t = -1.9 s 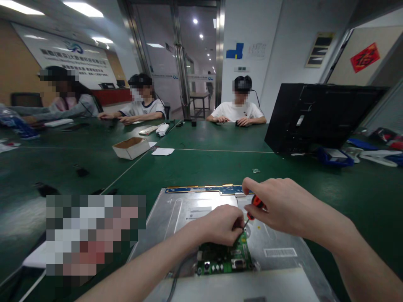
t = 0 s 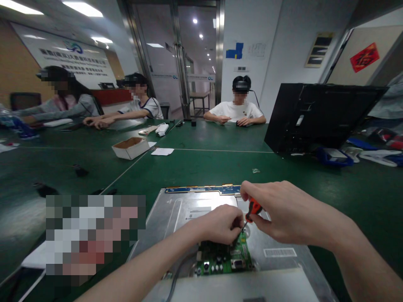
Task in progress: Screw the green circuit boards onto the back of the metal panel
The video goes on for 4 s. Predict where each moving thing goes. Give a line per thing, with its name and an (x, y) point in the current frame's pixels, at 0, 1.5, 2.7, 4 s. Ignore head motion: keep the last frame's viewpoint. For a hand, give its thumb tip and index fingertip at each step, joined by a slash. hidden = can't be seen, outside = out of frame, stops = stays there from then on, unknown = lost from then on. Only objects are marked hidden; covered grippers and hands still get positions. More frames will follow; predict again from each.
right hand: (255, 215)/(250, 209) (254, 210)/(249, 206) (251, 208)/(249, 207) (250, 206)/(252, 202)

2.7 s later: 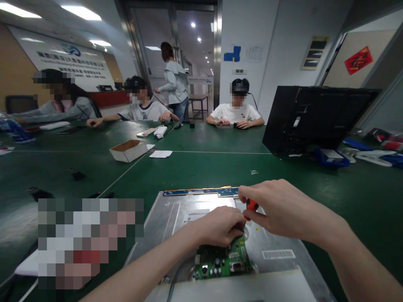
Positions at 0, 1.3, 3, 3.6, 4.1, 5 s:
orange and black screwdriver: (251, 207) (251, 205) (271, 188) (277, 200) (275, 203) (276, 207)
right hand: (250, 210)/(247, 209) (248, 208)/(250, 203) (266, 187)/(274, 186) (277, 196)/(280, 198) (275, 200)/(279, 200) (275, 204)/(278, 203)

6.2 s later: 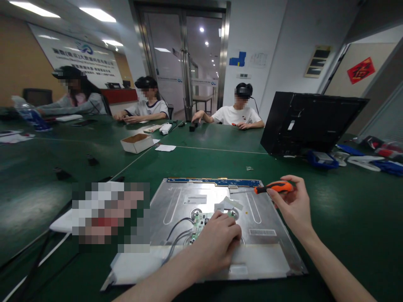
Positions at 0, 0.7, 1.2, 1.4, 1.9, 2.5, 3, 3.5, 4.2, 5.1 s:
orange and black screwdriver: (266, 189) (270, 204) (257, 219) (255, 219) (254, 218) (254, 221) (252, 220) (253, 222) (252, 220) (250, 219)
right hand: (268, 189)/(280, 181) (269, 206)/(277, 189) (262, 219)/(264, 197) (260, 220)/(263, 198) (257, 220)/(259, 199) (253, 225)/(256, 205) (252, 223)/(254, 202) stops

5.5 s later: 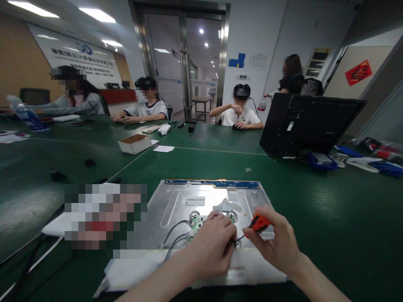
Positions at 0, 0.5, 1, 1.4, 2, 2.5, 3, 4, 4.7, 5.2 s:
orange and black screwdriver: (253, 227) (252, 225) (248, 223) (247, 222) (246, 222) (246, 221) (247, 224) (250, 227) stops
right hand: (251, 228)/(254, 210) (252, 228)/(253, 208) (254, 227)/(251, 206) (253, 227)/(249, 205) (250, 226)/(249, 202) (250, 227)/(250, 205) (250, 229)/(248, 209) (248, 231)/(249, 215) (253, 228)/(250, 207) (253, 229)/(249, 209)

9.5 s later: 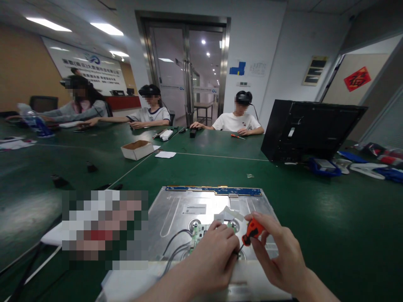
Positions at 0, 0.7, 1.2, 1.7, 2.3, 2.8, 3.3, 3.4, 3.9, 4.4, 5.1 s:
right hand: (256, 240)/(252, 218) (252, 239)/(253, 224) (251, 241)/(251, 224) (252, 241)/(252, 224) (254, 240)/(249, 218) (255, 239)/(250, 215) (252, 238)/(253, 221) (253, 237)/(252, 222) (254, 240)/(260, 224) (258, 238)/(249, 221) (258, 236)/(248, 219)

